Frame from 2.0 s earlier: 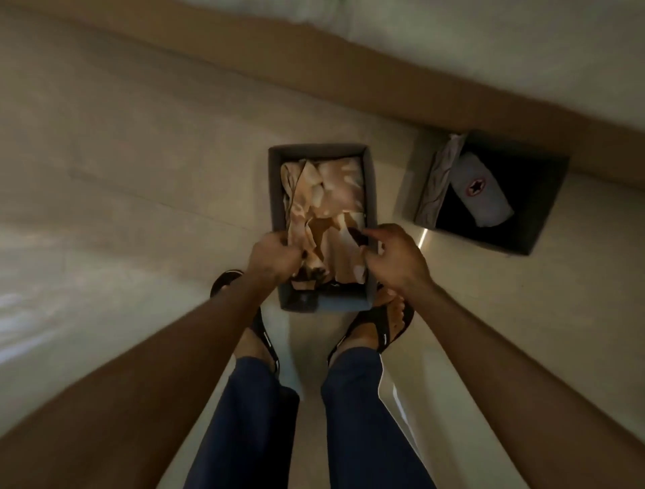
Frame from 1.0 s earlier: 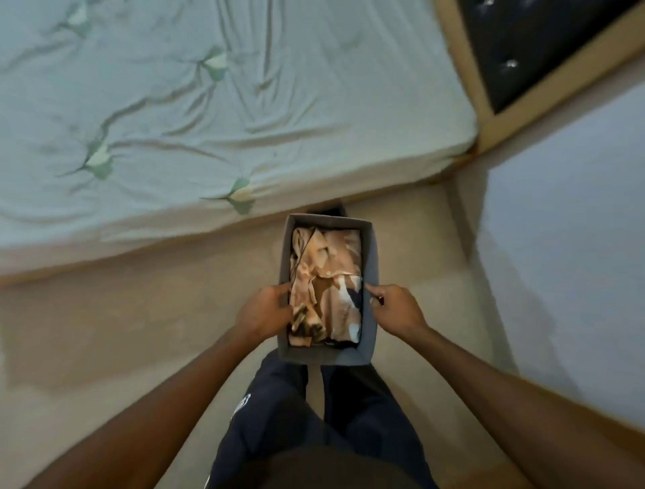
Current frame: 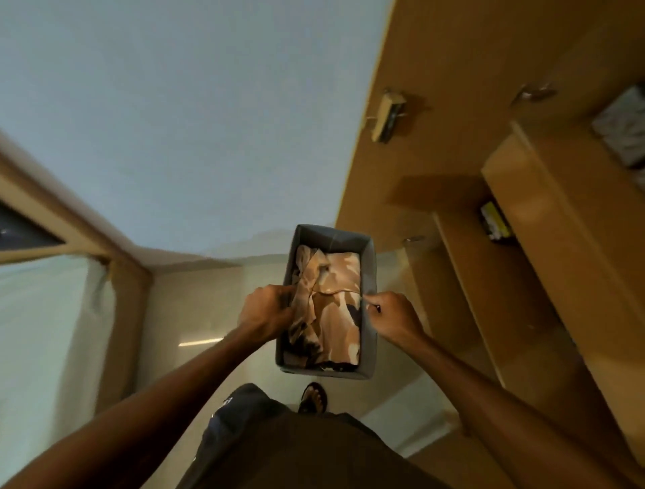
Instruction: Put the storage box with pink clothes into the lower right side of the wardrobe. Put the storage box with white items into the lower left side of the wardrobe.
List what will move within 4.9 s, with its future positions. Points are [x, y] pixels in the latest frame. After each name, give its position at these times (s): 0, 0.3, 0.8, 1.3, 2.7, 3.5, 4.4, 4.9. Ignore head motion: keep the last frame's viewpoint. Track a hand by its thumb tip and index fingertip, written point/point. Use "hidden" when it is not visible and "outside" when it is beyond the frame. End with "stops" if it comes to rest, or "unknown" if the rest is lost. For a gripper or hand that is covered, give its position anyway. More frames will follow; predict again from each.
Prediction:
gray storage box with pink clothes: [328, 301] [401, 255] [545, 225] outside outside outside outside outside
left hand: [303, 303]/[302, 301] [378, 241]/[379, 244] [525, 191]/[537, 202] outside outside outside [452, 247]/[456, 248] [274, 259]/[278, 255]
right hand: [370, 307]/[361, 303] [437, 273]/[436, 264] [583, 278]/[576, 278] outside outside outside [498, 293]/[506, 286] [339, 270]/[342, 262]

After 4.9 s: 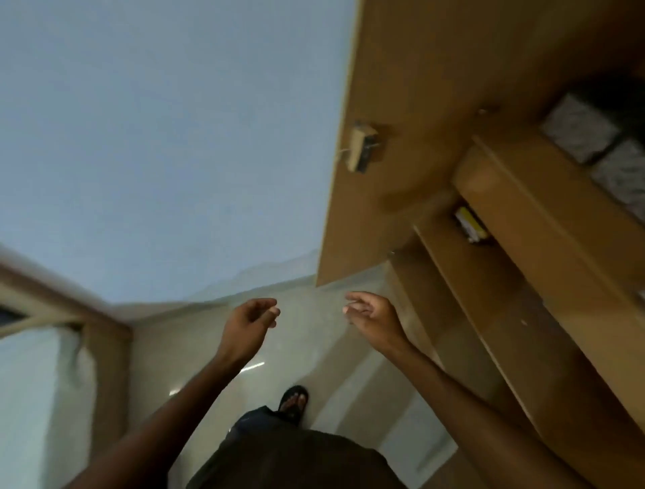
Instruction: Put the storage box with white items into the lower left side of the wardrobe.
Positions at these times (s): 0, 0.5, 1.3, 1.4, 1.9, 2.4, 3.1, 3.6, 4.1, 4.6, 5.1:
small gray storage box with white sock: hidden hidden outside outside outside [142, 483] [171, 468] [333, 329] [464, 214] [549, 154] [558, 132]
left hand: [274, 309]/[277, 303] outside outside outside outside outside outside [280, 326]/[287, 319] [424, 197]/[430, 207] [517, 125]/[521, 133] [540, 118]/[540, 108]
right hand: [343, 309]/[344, 299] [157, 430]/[155, 420] outside [132, 488]/[132, 485] [165, 470]/[166, 458] [162, 452]/[166, 441] [223, 451]/[225, 430] [381, 339]/[381, 320] [513, 225]/[511, 215] [605, 160]/[596, 156] [597, 133]/[587, 130]

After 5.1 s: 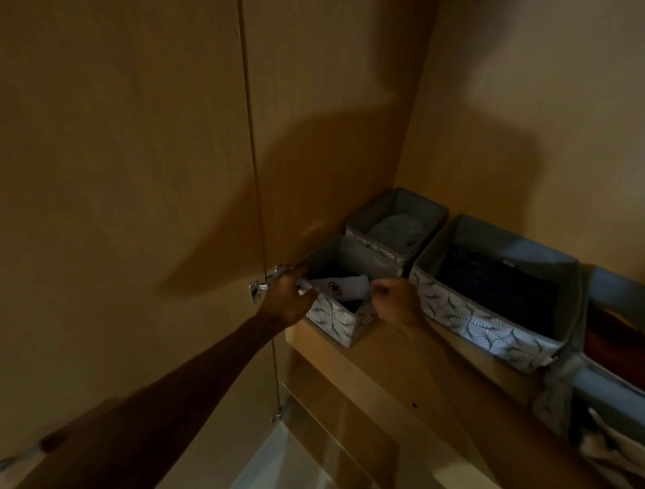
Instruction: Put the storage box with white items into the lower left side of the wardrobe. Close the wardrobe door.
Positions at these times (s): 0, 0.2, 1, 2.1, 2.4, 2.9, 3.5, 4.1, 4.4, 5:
left hand: [316, 290]/[313, 273] [315, 301]/[315, 273] [314, 304]/[316, 274] outside outside unknown
right hand: [377, 287]/[369, 281] [368, 284]/[360, 277] [352, 294]/[355, 280] outside outside unknown

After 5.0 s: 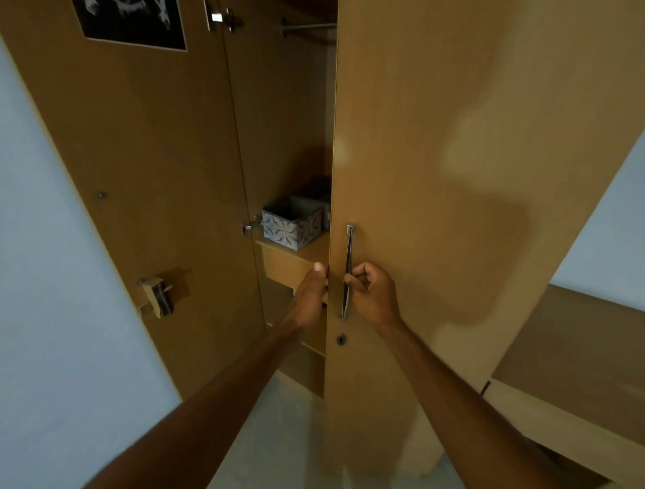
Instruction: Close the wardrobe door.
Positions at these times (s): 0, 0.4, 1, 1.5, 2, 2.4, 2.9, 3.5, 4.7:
wooden wardrobe door with keyhole: [443, 232] [429, 201] [390, 159] [180, 209] stops
wooden wardrobe door with latch and poster: [156, 197] [156, 197] [156, 197] [156, 197] [156, 197] [178, 188] [209, 198] [269, 193] [300, 184]
left hand: [324, 259]/[346, 271] [326, 225]/[347, 225] [340, 206]/[359, 210] [318, 226]/[324, 226] [154, 256]/[157, 252] [91, 226]/[90, 220] [160, 236]/[169, 234] [257, 234]/[267, 232] [331, 219]/[337, 208]
right hand: [346, 277]/[350, 282] [348, 241]/[351, 244] [358, 224]/[360, 227] [351, 238]/[355, 228] [209, 253]/[207, 246] [134, 238]/[135, 229] [161, 240]/[191, 221] [268, 233]/[295, 219] [341, 203]/[392, 172]

